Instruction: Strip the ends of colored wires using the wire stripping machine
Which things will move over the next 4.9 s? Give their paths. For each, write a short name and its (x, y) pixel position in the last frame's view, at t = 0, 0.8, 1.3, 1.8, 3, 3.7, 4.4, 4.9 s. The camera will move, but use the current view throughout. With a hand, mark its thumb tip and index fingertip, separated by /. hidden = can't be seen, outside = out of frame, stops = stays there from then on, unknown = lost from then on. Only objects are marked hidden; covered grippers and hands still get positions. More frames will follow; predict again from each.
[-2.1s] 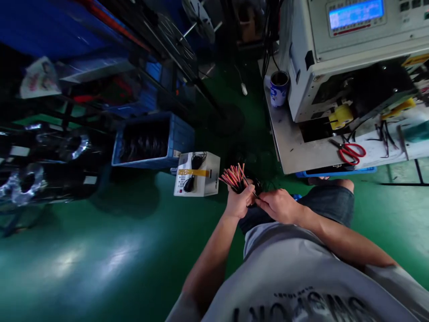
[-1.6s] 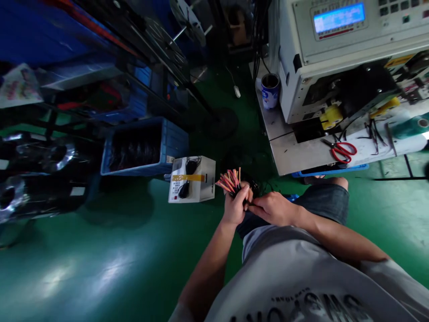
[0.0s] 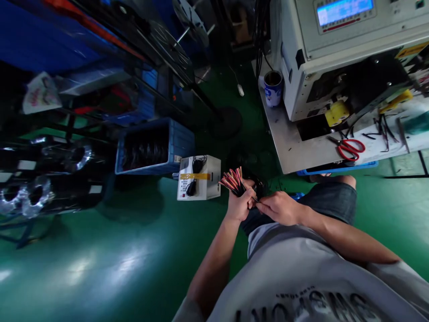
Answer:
black wire: hidden (292, 135) (292, 136) (294, 152) hidden hidden hidden hidden
black wire: hidden hidden hidden hidden (290, 134) (291, 138) (247, 183) hidden
left hand: (252, 189)/(247, 193) (246, 183)/(242, 196) (249, 186)/(243, 201) (253, 183)/(246, 198) (257, 185)/(250, 196) (255, 186)/(250, 191) (255, 188)/(254, 189) (256, 186)/(252, 192)
right hand: (257, 206)/(262, 215) (279, 165)/(277, 171) (308, 126)/(305, 123) (316, 120)/(304, 131) (301, 134)/(299, 131) (314, 120)/(308, 121) (257, 201)/(261, 209) (255, 207)/(259, 212)

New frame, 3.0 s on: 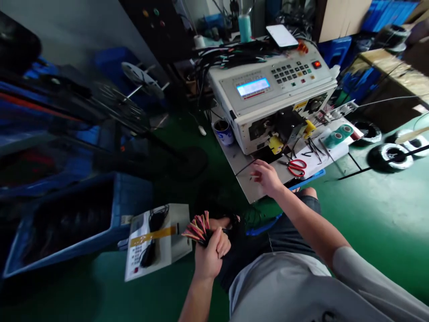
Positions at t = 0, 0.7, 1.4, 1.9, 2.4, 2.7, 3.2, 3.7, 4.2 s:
black wire: (244, 168) (246, 172) (211, 229) hidden hidden hidden hidden hidden hidden
black wire: hidden hidden hidden (241, 170) (241, 170) (244, 176) (246, 184) hidden hidden
left hand: (220, 228)/(217, 242) (219, 230)/(217, 236) (217, 233)/(220, 234) (219, 230)/(218, 237) (219, 232)/(215, 237) (220, 231)/(217, 237) (222, 228)/(218, 234) (220, 233)/(217, 239) (214, 228)/(211, 241)
right hand: (252, 167)/(252, 164) (259, 153)/(256, 154) (224, 245)/(232, 253) (224, 254)/(231, 258) (242, 184)/(242, 185) (251, 161)/(251, 160) (253, 159)/(248, 170) (227, 250)/(232, 256) (236, 206)/(236, 210)

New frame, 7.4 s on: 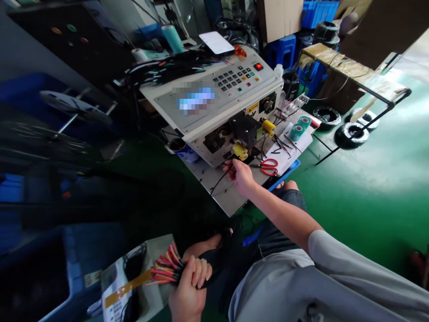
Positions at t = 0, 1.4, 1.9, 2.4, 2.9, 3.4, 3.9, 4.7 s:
bundle of black wires with colored ends: (172, 268) (176, 273) (171, 277) (174, 274) (177, 271) (179, 272) (173, 274) (167, 274)
black wire: hidden (210, 191) (207, 190) (211, 202) (193, 263) hidden hidden hidden
black wire: hidden hidden hidden hidden (196, 199) (196, 199) (196, 199) (209, 182)
left hand: (196, 256)/(192, 274) (198, 263)/(198, 267) (193, 264)/(194, 272) (201, 262)/(197, 274) (199, 269)/(200, 267) (204, 263)/(202, 270) (198, 262)/(197, 270) (192, 258)/(193, 266)
right hand: (230, 157)/(226, 163) (208, 278)/(214, 281) (214, 178)/(217, 174) (214, 178)/(215, 186) (213, 275)/(221, 278) (217, 279)/(224, 278) unknown

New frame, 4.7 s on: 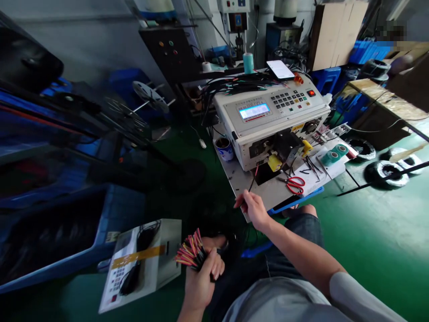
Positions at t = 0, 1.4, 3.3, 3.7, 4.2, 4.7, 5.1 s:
black wire: hidden hidden (241, 186) (243, 187) (246, 185) (228, 221) hidden
right hand: (245, 188)/(237, 200) (240, 212)/(242, 217) (236, 234)/(238, 233) (254, 174)/(254, 172) (258, 169)/(254, 173) (230, 240)/(235, 251) (226, 270)/(231, 276)

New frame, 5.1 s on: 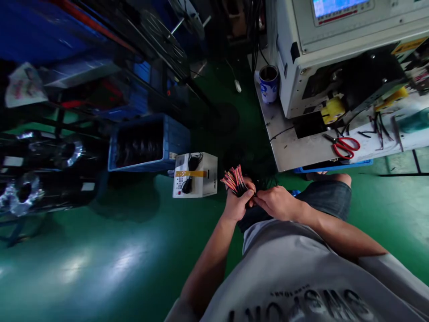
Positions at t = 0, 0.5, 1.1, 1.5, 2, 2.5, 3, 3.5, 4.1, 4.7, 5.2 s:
black wire: (281, 132) (281, 132) (282, 136) (291, 135) hidden hidden hidden hidden hidden hidden hidden
black wire: hidden hidden hidden hidden (278, 114) (278, 114) (286, 133) (289, 129) hidden hidden hidden
left hand: (255, 190)/(253, 190) (251, 182)/(246, 185) (252, 184)/(247, 189) (254, 184)/(248, 191) (251, 190)/(249, 188) (250, 187)/(247, 195) (250, 184)/(245, 189) (251, 183)/(245, 187) (253, 188)/(250, 187) (248, 182)/(243, 188) (249, 182)/(244, 188)
right hand: (255, 200)/(258, 205) (284, 151)/(283, 154) (309, 119)/(304, 117) (286, 140)/(278, 150) (253, 201)/(259, 208) (261, 187)/(261, 189) (302, 119)/(299, 117) (310, 114)/(299, 120) (252, 198)/(258, 205) (268, 166)/(270, 171) (303, 122)/(300, 120)

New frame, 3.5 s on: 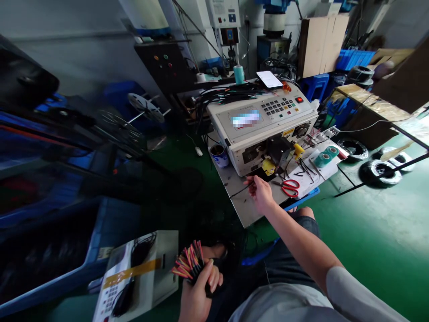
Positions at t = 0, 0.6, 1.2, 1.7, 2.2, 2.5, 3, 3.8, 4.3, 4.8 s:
black wire: hidden hidden (240, 192) (239, 192) (244, 197) (226, 212) hidden hidden hidden hidden
black wire: hidden hidden hidden hidden hidden hidden (234, 190) (234, 190) (242, 189) (214, 256)
left hand: (214, 260)/(210, 267) (216, 266)/(215, 264) (211, 259)/(207, 270) (211, 260)/(208, 270) (213, 259)/(209, 266) (215, 260)/(212, 272) (212, 272)/(215, 269) (210, 261)/(207, 271) (210, 260)/(208, 266) (212, 268)/(212, 265)
right hand: (252, 175)/(247, 180) (218, 280)/(227, 286) (230, 231)/(234, 235) (248, 183)/(248, 180) (251, 177)/(247, 182) (227, 228)/(226, 240) (222, 282)/(229, 288) (246, 189)/(247, 186) (254, 175)/(251, 176) (221, 279)/(230, 287)

